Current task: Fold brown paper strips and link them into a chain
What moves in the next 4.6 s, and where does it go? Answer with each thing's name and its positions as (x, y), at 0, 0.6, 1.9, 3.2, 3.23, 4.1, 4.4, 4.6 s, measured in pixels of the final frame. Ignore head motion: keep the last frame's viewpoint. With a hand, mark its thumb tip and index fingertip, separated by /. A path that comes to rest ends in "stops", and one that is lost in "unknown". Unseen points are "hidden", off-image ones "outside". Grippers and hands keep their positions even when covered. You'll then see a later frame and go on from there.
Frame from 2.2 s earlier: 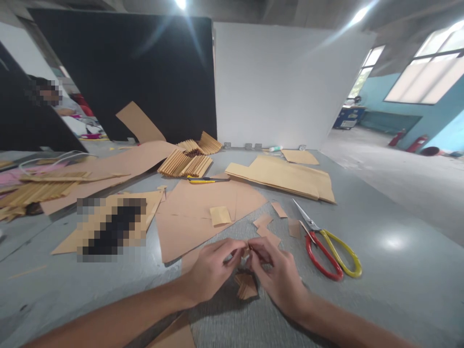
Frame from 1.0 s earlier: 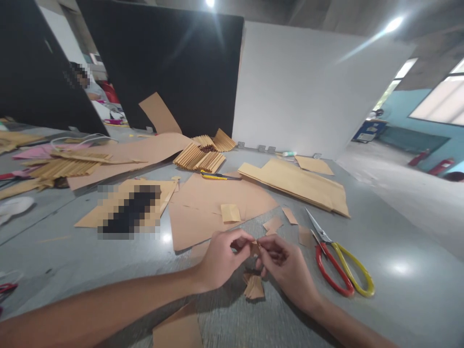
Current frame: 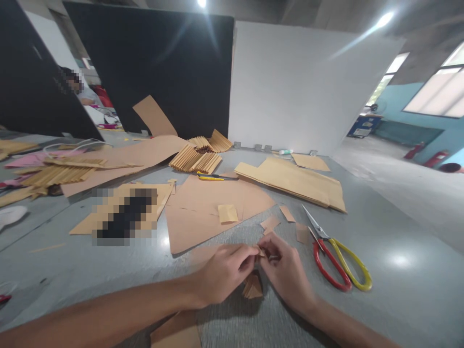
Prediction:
small brown paper strip: (261, 253) (257, 253) (258, 251) (258, 247) (257, 246) (254, 245) (254, 244) (253, 241)
left hand: (250, 258)/(260, 258) (251, 255)/(259, 251) (255, 253)/(261, 254) (255, 244)/(256, 249) (255, 244)/(257, 249) (254, 242)/(252, 247) (254, 240)/(252, 241) (253, 239)/(260, 240)
right hand: (261, 253)/(258, 255) (261, 252)/(251, 249) (262, 257)/(260, 258) (266, 245)/(257, 244) (265, 245)/(258, 242) (259, 246)/(257, 248) (259, 247)/(254, 246) (260, 247)/(256, 255)

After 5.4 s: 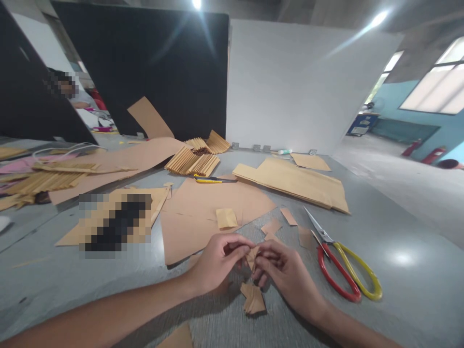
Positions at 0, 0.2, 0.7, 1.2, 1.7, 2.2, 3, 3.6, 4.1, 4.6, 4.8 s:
left hand: (253, 248)/(257, 251) (255, 253)/(260, 252) (256, 258)/(258, 250) (253, 255)/(255, 258) (252, 258)/(253, 258) (252, 263)/(255, 265) (256, 259)/(257, 256) (255, 259)/(257, 254) (250, 254)/(258, 252) (252, 259)/(249, 265) (253, 258)/(251, 265)
right hand: (254, 256)/(253, 256) (256, 254)/(257, 259) (255, 254)/(257, 255) (259, 258)/(259, 264) (259, 260)/(253, 261) (262, 265)/(256, 267) (259, 258)/(258, 257) (259, 260)/(257, 262) (260, 257)/(258, 256) (260, 258)/(261, 264) (259, 258)/(259, 264)

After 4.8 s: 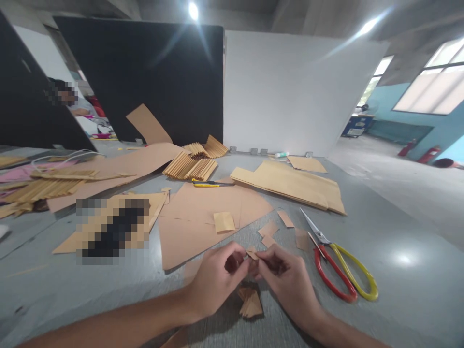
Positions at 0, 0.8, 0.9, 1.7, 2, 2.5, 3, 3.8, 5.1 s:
small brown paper strip: (252, 254) (253, 253) (251, 253) (253, 251) (253, 251) (252, 251) (253, 252) (253, 248) (259, 247)
left hand: (249, 262)/(248, 268) (251, 261)/(249, 275) (251, 259)/(248, 267) (251, 256)/(254, 259) (252, 258)/(256, 267) (253, 248)/(245, 252) (252, 255)/(256, 262) (248, 259)/(256, 256) (241, 274)/(260, 279)
right hand: (256, 261)/(256, 267) (253, 256)/(254, 262) (253, 255)/(254, 260) (253, 257)/(256, 261) (253, 257)/(255, 261) (255, 255)/(256, 259) (253, 257)/(256, 262) (256, 251)/(258, 255) (259, 254)/(260, 259)

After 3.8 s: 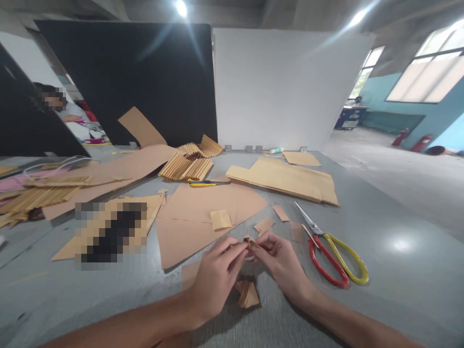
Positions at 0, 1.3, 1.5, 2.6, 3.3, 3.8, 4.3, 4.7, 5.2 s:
small brown paper strip: (249, 243) (254, 241) (253, 242) (250, 244) (249, 255) (252, 261) (252, 258) (251, 261) (249, 251)
left hand: (244, 254)/(251, 251) (238, 268)/(256, 271) (239, 260)/(249, 261) (252, 252)/(249, 263) (251, 256)/(244, 276) (254, 260)/(255, 274) (258, 266)/(258, 271) (252, 256)/(250, 279) (251, 254)/(246, 269)
right hand: (251, 246)/(253, 249) (255, 248)/(256, 253) (254, 249)/(255, 254) (251, 246)/(253, 240) (252, 248)/(253, 263) (252, 250)/(255, 267) (254, 248)/(254, 260) (251, 252)/(253, 267) (255, 246)/(250, 242)

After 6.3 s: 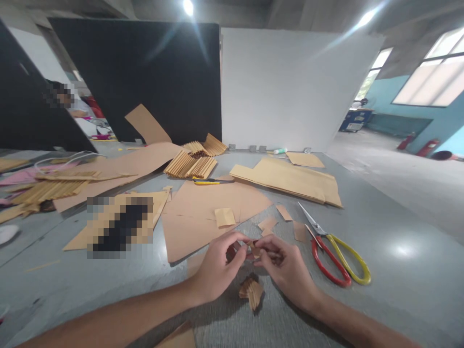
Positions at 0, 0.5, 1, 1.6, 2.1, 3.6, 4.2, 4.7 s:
small brown paper strip: (251, 248) (250, 249) (248, 256) (248, 246) (252, 249) (249, 257) (252, 259) (256, 256)
left hand: (249, 244)/(254, 246) (245, 239)/(247, 246) (247, 238)/(246, 246) (254, 246)/(252, 241) (256, 251)/(260, 250) (257, 247)/(258, 258) (253, 248)/(252, 264) (257, 258)/(263, 247)
right hand: (258, 250)/(256, 250) (256, 249)/(255, 253) (245, 271)/(247, 256) (254, 255)/(249, 257) (258, 253)/(252, 256) (256, 250)/(250, 254) (258, 255)/(255, 264) (263, 245)/(261, 253)

